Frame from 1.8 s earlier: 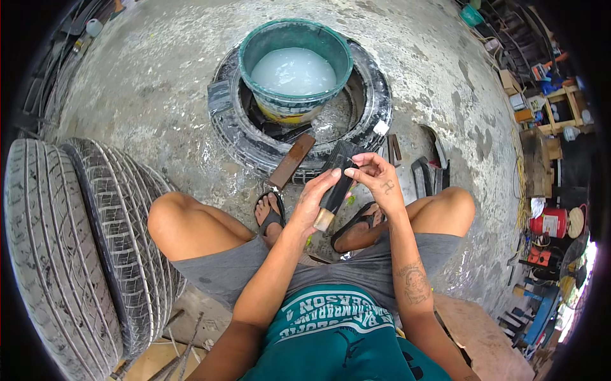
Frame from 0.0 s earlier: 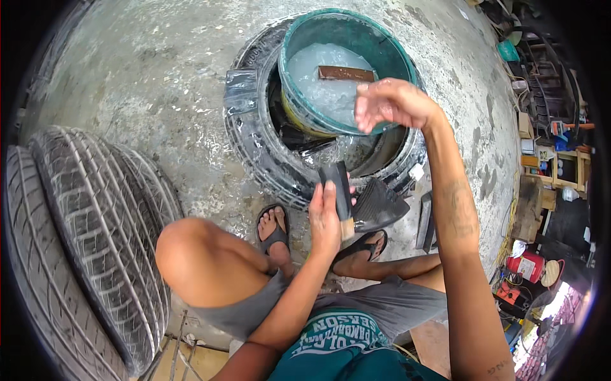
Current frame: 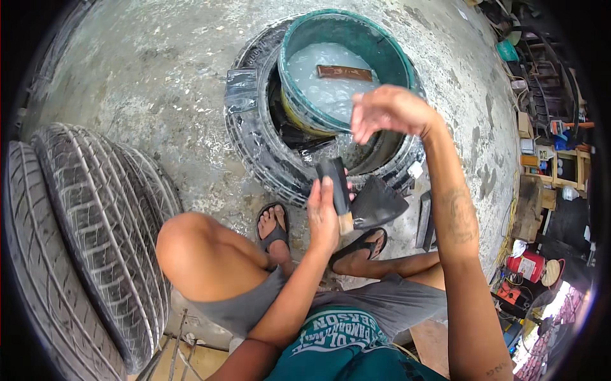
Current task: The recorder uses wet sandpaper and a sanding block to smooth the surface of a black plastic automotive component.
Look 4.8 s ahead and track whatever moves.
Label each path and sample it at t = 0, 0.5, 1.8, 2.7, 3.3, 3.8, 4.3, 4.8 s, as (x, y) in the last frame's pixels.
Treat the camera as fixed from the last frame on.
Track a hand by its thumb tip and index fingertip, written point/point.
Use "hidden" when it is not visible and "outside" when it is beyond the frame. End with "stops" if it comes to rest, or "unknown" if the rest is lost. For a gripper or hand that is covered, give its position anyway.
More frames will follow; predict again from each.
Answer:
sanding block wrapped in sandpaper: (336, 192) (364, 204) (373, 231) (386, 231) (358, 63) (344, 71) (378, 198) (388, 184)
left hand: (327, 178)/(340, 173) (365, 200)/(368, 187) (375, 224)/(368, 186) (382, 240)/(398, 212) (365, 67)/(358, 46) (351, 75)/(349, 62) (376, 205)/(380, 183) (383, 194)/(393, 176)
right hand: (354, 96)/(355, 124) (376, 194)/(377, 182) (394, 219)/(390, 194) (398, 230)/(391, 218) (418, 196)/(413, 189) (393, 194)/(391, 202) stops

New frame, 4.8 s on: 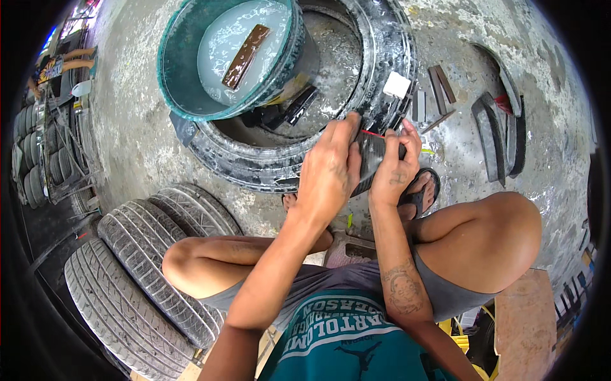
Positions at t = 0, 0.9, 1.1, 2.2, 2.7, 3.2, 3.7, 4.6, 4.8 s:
sanding block wrapped in sandpaper: (351, 131) (347, 139) (348, 141) (346, 155) (343, 157) (337, 150) (352, 145) (346, 139) (343, 123)
left hand: (352, 147)/(353, 117) (351, 148)/(348, 119) (352, 148)/(349, 121) (353, 152)/(347, 124) (349, 165)/(342, 137) (342, 155)/(333, 126) (351, 157)/(351, 130) (344, 155)/(340, 128) (345, 134)/(339, 108)

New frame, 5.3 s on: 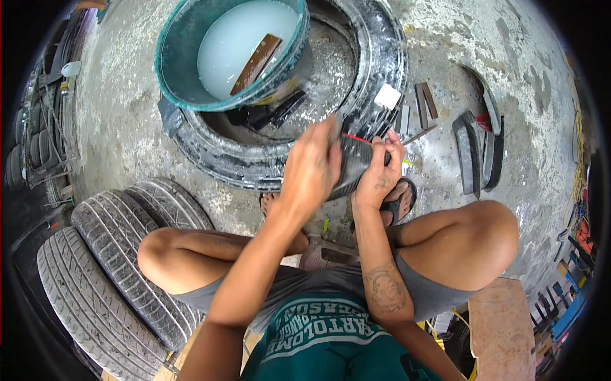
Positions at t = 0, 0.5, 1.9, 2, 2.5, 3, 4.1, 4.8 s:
sanding block wrapped in sandpaper: (335, 136) (326, 152) (313, 128) (322, 152) (316, 125) (328, 130) (316, 154) (333, 148)
black plastic car part with red edge: (352, 164) (347, 163) (334, 163) (343, 164) (334, 164) (344, 163) (341, 161) (346, 162)
left hand: (334, 142)/(333, 117) (331, 149)/(326, 126) (319, 128)/(315, 107) (326, 152)/(323, 131) (321, 125)/(316, 103) (331, 135)/(330, 111) (319, 161)/(314, 132) (322, 168)/(329, 137)

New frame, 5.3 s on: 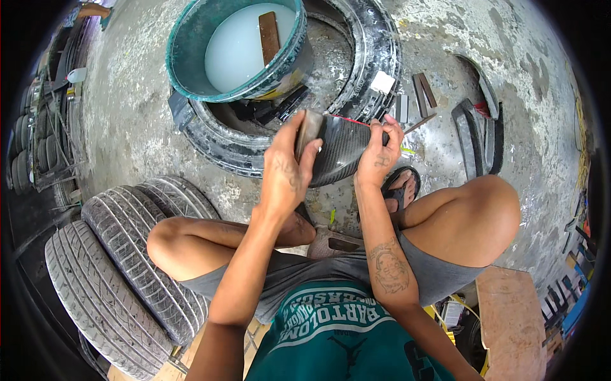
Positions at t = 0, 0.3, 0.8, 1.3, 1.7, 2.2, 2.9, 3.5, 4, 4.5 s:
sanding block wrapped in sandpaper: (308, 136) (329, 145) (340, 105) (343, 141) (350, 126) (344, 141) (342, 144) (344, 142) (348, 119) (346, 111)
black plastic car part with red edge: (339, 148) (347, 148) (349, 150) (353, 147) (357, 143) (351, 149) (351, 147) (351, 149) (355, 144) (356, 142)
left hand: (312, 140)/(301, 111) (329, 150)/(327, 121) (343, 110)/(339, 86) (340, 153)/(334, 127) (346, 140)/(346, 111) (343, 153)/(341, 125) (340, 149)/(340, 121) (342, 153)/(342, 127) (342, 133)/(344, 106) (344, 124)/(344, 98)

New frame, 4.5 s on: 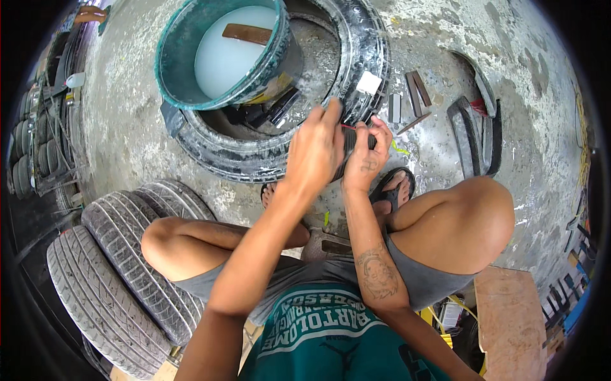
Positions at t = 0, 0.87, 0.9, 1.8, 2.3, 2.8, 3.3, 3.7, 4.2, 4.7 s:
sanding block wrapped in sandpaper: (336, 114) (340, 135) (343, 124) (338, 124) (250, 76) (235, 60) (320, 108) (312, 146) (343, 128) (346, 118)
black plastic car part with red edge: (348, 146) (352, 149) (353, 146) (348, 147) (339, 152) (330, 154) (341, 154) (339, 153) (353, 147) (353, 144)
left hand: (334, 128)/(334, 102) (337, 145)/(337, 116) (340, 138)/(339, 109) (333, 138)/(332, 110) (263, 46)/(246, 36) (248, 51)/(246, 40) (323, 114)/(312, 90) (317, 151)/(304, 123) (341, 149)/(339, 116) (342, 132)/(343, 105)
right hand: (358, 127)/(361, 136) (365, 127)/(367, 135) (365, 126)/(367, 134) (360, 127)/(363, 136) (375, 129)/(377, 138) (369, 128)/(370, 140) (366, 125)/(364, 139) (379, 128)/(370, 127) (374, 127)/(363, 129) (362, 127)/(362, 135)

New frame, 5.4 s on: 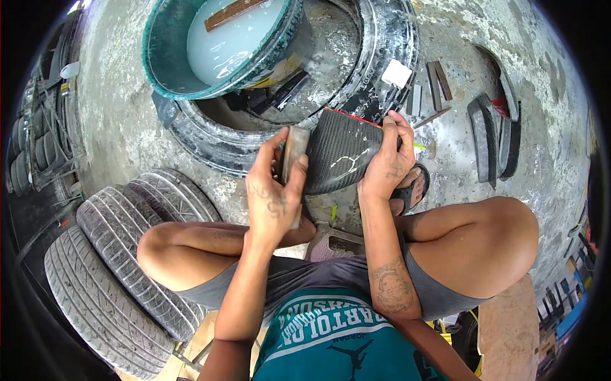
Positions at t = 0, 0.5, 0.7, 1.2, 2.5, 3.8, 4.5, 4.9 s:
sanding block wrapped in sandpaper: (295, 167) (342, 161) (361, 120) (362, 114) (364, 117) (351, 99) (355, 129) (350, 160)
black plastic car part with red edge: (342, 150) (350, 143) (366, 142) (366, 141) (368, 139) (352, 152) (362, 144) (355, 144)
left hand: (300, 160)/(286, 133) (344, 172)/(338, 137) (355, 146)/(356, 111) (359, 128)/(360, 100) (360, 131)/(362, 103) (355, 105)/(349, 77) (354, 147)/(352, 117) (346, 171)/(349, 144)
right hand: (386, 121)/(383, 130) (387, 124)/(385, 134) (382, 121)/(380, 130) (375, 124)/(375, 132) (380, 121)/(378, 130) (374, 118)/(373, 126) (378, 122)/(376, 131) (380, 123)/(379, 131)

